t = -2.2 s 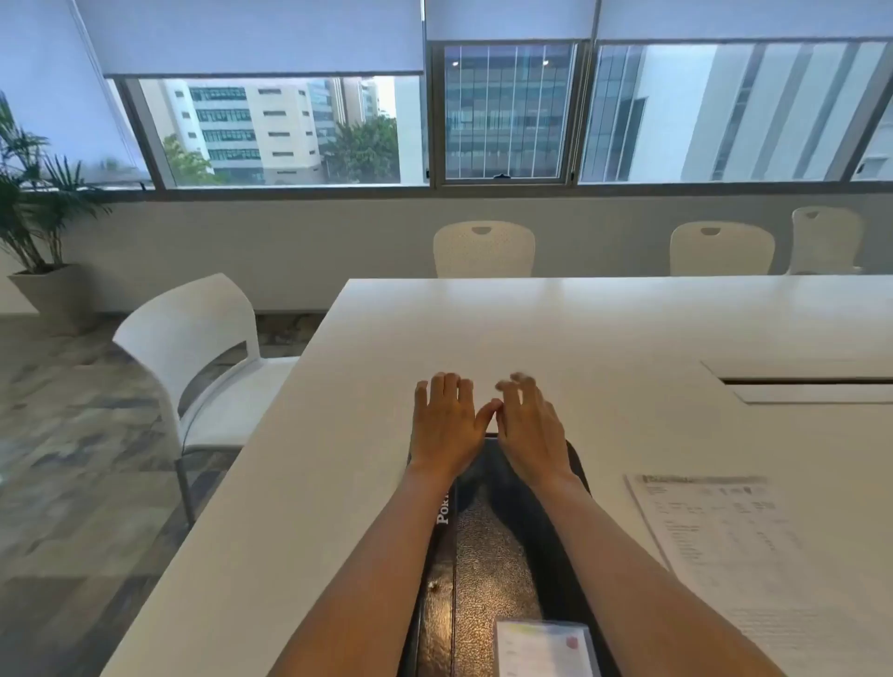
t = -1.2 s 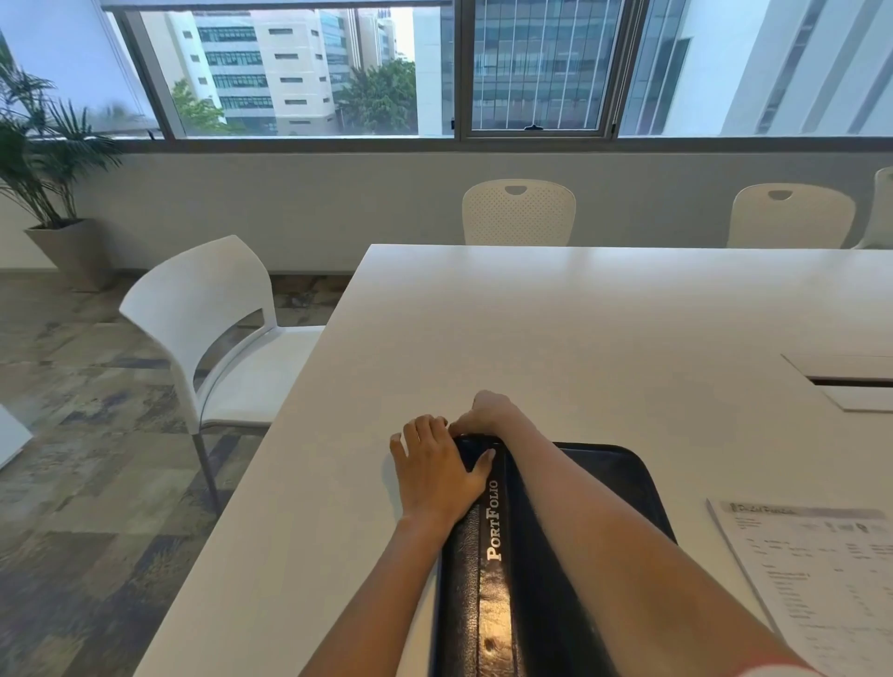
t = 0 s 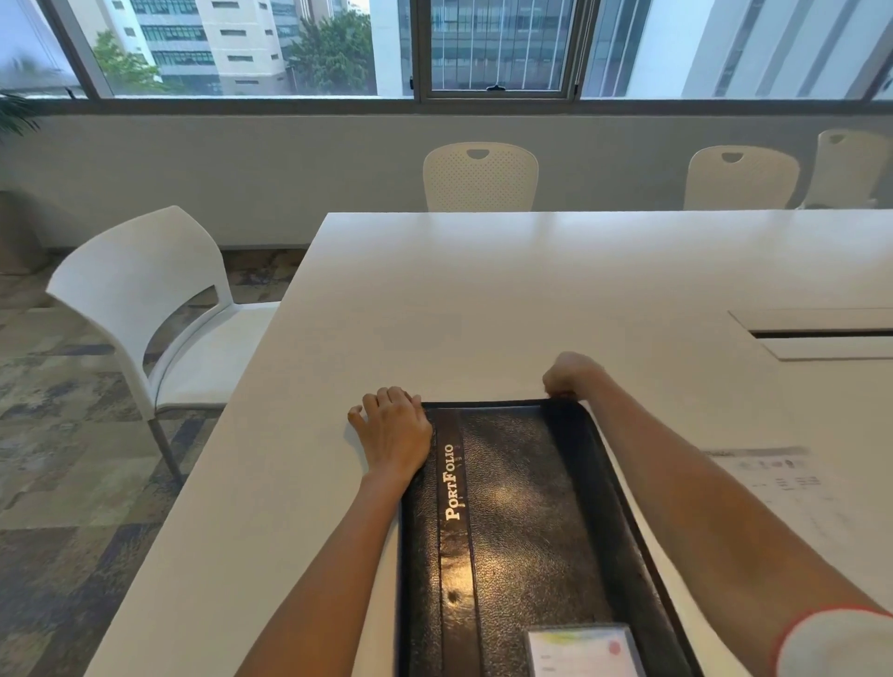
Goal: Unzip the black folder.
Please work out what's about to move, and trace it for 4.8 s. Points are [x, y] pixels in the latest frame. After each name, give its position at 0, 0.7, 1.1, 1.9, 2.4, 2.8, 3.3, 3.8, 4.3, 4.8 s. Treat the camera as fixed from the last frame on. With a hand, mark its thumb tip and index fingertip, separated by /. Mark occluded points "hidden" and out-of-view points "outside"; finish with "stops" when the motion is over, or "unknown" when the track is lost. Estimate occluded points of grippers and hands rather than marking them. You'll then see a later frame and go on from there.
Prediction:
black zip portfolio folder: [519, 537] [525, 557] [528, 555] [523, 563] [523, 558] [524, 547] [528, 524] [530, 531] [530, 530] [537, 535]
left hand: [412, 397]/[403, 404] [518, 400]/[503, 398] [524, 399]/[505, 397] [642, 533]/[642, 516] [646, 531]/[641, 515] [649, 523]/[637, 506] [647, 500]/[634, 480] outside outside outside
right hand: [560, 390]/[559, 395] [605, 425]/[595, 421] [627, 476]/[625, 476] [668, 569]/[659, 561] outside outside outside outside outside outside

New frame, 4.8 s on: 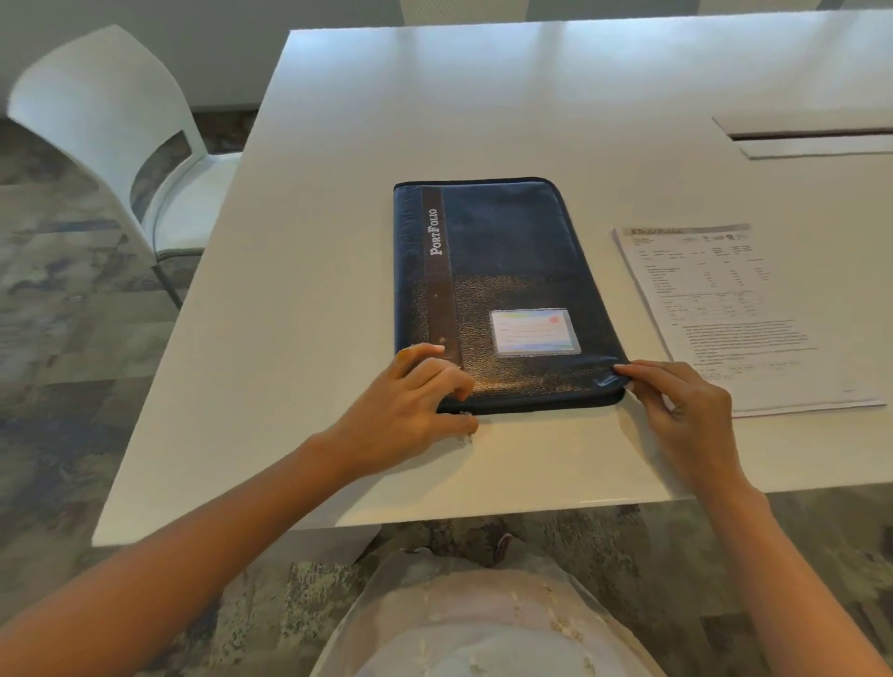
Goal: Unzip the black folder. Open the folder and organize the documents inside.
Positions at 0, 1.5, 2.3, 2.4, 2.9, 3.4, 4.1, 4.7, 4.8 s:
black zip portfolio folder: [500, 286] [496, 267] [415, 287] [408, 294] [405, 306] [395, 307] [379, 302] stops
stack of printed white papers: [733, 311] [733, 311] [733, 311] [733, 311] [733, 311] [733, 311] [733, 311] [722, 321] [719, 323]
left hand: [455, 424]/[476, 414] [451, 242]/[443, 241] [238, 161]/[236, 206] [206, 190]/[208, 214] [181, 294]/[151, 246] [360, 323]/[315, 275] [530, 306]/[496, 256] [677, 334]/[637, 291] [673, 336]/[637, 288]
right hand: [636, 388]/[627, 365] [610, 296]/[615, 258] [237, 305]/[219, 236] [245, 319]/[223, 257] [366, 332]/[359, 296] [419, 333]/[417, 297] [589, 304]/[602, 280] [762, 303]/[818, 301] [769, 296]/[814, 309]

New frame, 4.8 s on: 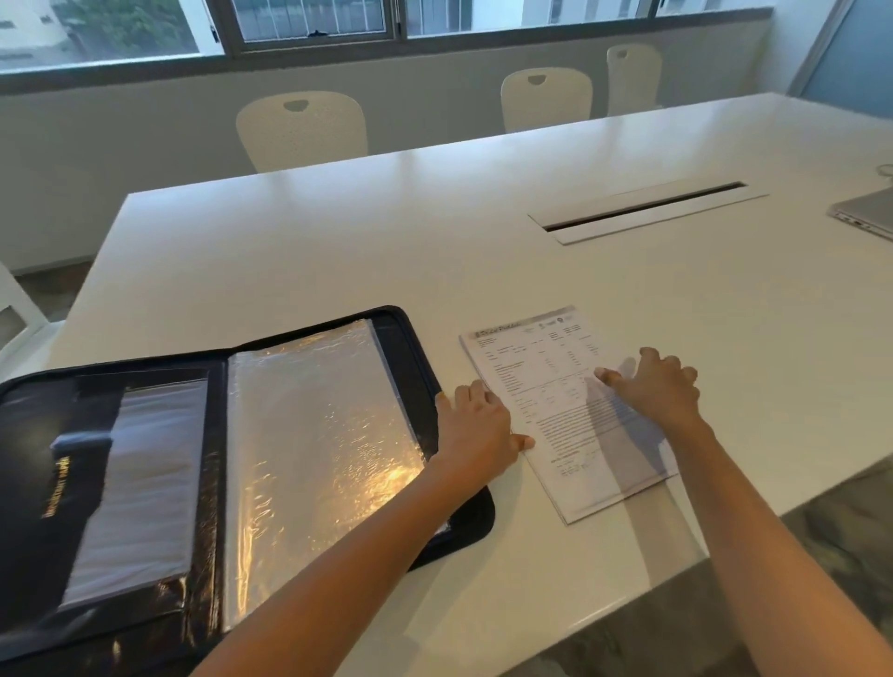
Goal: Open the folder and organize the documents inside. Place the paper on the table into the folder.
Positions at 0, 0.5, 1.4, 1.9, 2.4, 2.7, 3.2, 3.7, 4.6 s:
black zip portfolio folder: [219, 482] [219, 482] [219, 482] [219, 482] [219, 482] [219, 482] [227, 485] [221, 479] [248, 446]
stack of printed white papers: [572, 405] [574, 377] [596, 255] [535, 218] [523, 226] [542, 254] [550, 273] [531, 283] [481, 310]
left hand: [530, 436]/[490, 393] [524, 390]/[490, 351] [511, 281]/[528, 268] [472, 264]/[476, 251] [483, 282]/[481, 267] [462, 291]/[465, 289] [444, 350]/[389, 330] [453, 384]/[432, 350] [431, 539]/[451, 485]
right hand: [601, 373]/[642, 372] [621, 352]/[618, 345] [625, 299]/[618, 276] [638, 287]/[635, 260] [567, 290]/[575, 267] [578, 306]/[583, 285] [583, 320]/[588, 299] [566, 328]/[571, 306] [521, 352]/[527, 330]

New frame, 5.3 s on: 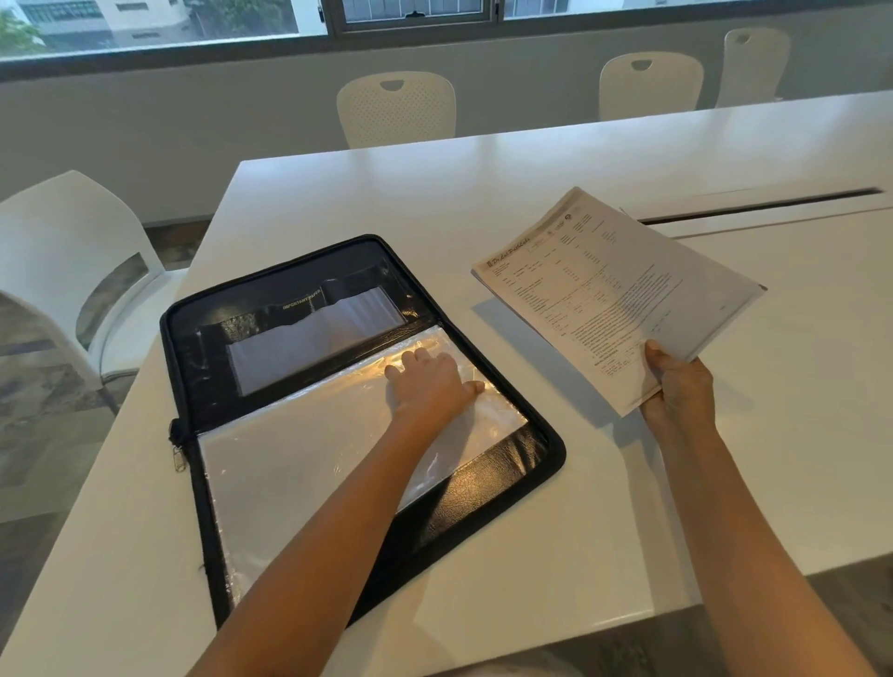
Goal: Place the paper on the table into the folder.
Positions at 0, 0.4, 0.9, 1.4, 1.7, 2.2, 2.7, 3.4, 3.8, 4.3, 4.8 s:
stack of printed white papers: [614, 296] [603, 295] [585, 297] [565, 301] [575, 330] [572, 332] [554, 323] [541, 339] [532, 337] [427, 405] [415, 415]
left hand: [480, 379]/[444, 372] [456, 376]/[449, 376] [453, 371]/[442, 370] [456, 371]/[452, 371] [466, 365]/[451, 374] [434, 337]/[425, 346] [435, 320]/[431, 337] [505, 436]/[490, 413] [513, 418]/[503, 409] [515, 412]/[505, 400] [516, 416]/[505, 408]
right hand: [645, 344]/[654, 325] [634, 339]/[642, 318] [648, 314]/[647, 300] [628, 314]/[623, 307] [649, 328]/[637, 322] [647, 331]/[633, 330] [616, 314]/[601, 318] [622, 322]/[605, 320] [605, 326]/[588, 321] [507, 369]/[498, 360] [514, 355]/[509, 351]

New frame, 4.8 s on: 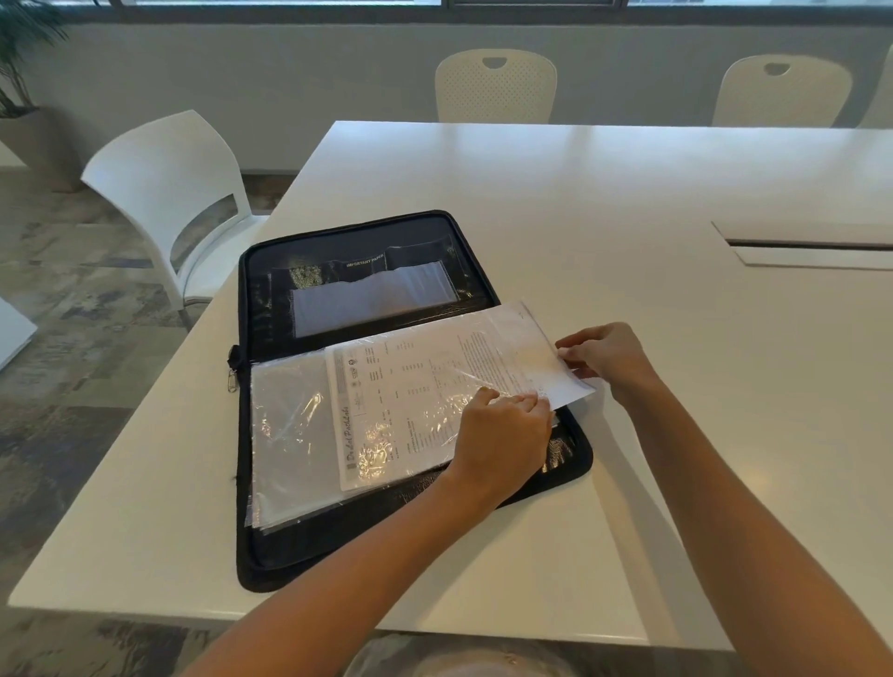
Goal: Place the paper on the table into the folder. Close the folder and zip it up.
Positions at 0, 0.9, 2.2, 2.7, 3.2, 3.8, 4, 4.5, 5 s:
black zip portfolio folder: [384, 352] [379, 353] [380, 358] [367, 354] [376, 350] [379, 349] [382, 350] [365, 346] [437, 349]
stack of printed white papers: [449, 391] [385, 411] [418, 393] [431, 388] [449, 375] [453, 367] stops
left hand: [549, 412]/[539, 403] [554, 423]/[548, 424] [442, 406]/[445, 371] [438, 407]/[441, 368] [444, 400]/[446, 361] [288, 319]/[263, 289] [247, 311]/[213, 312] [217, 206]/[218, 203] [424, 218]/[430, 233]
right hand: [560, 352]/[556, 348] [514, 389]/[519, 374] [578, 359]/[596, 360] [559, 400]/[580, 407] [579, 358]/[583, 358] [504, 322]/[516, 305] [455, 319]/[466, 299] [398, 294]/[407, 276] [491, 209]/[473, 225]

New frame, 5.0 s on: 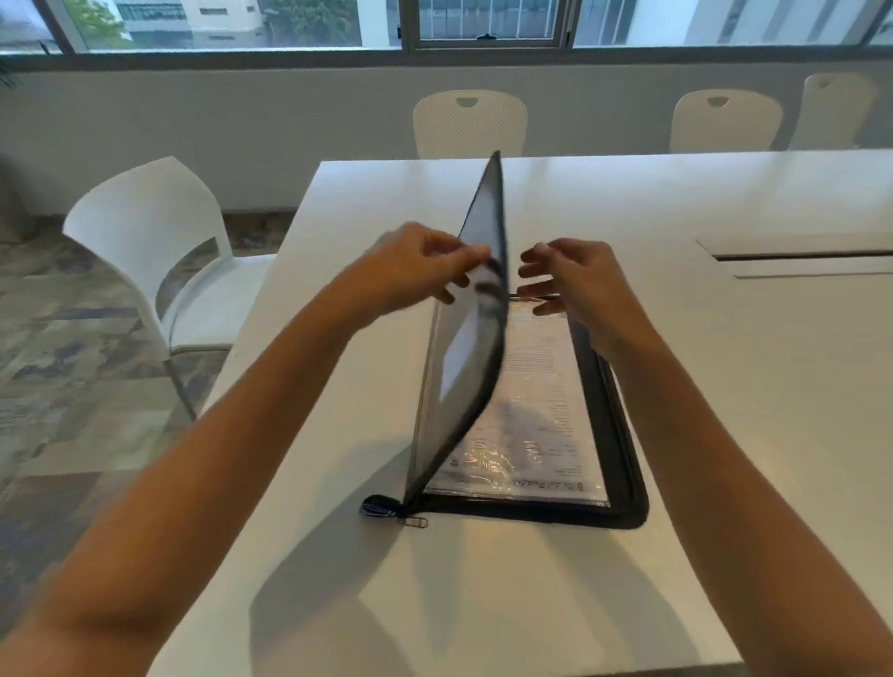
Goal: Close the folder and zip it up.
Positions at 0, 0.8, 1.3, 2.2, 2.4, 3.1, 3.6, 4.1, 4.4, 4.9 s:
black zip portfolio folder: [495, 384] [533, 385] [526, 391] [524, 388] [530, 391] [529, 398] [526, 398] [520, 400] [521, 402] [517, 411]
left hand: [497, 261]/[492, 273] [472, 468]/[481, 421] [429, 526]/[428, 504] [423, 511]/[426, 508] [429, 512]/[433, 510] [424, 525]/[421, 519] [584, 412]/[583, 396] [636, 413]/[633, 394] [643, 407]/[633, 393] [644, 413]/[630, 393]
right hand: [545, 247]/[525, 262] [601, 360]/[614, 369] [560, 415]/[564, 405] [448, 532]/[454, 537] [472, 527]/[478, 535] [678, 501]/[672, 495] [676, 499]/[671, 487] [673, 502]/[668, 493] [671, 488]/[670, 483] [629, 375]/[628, 374]

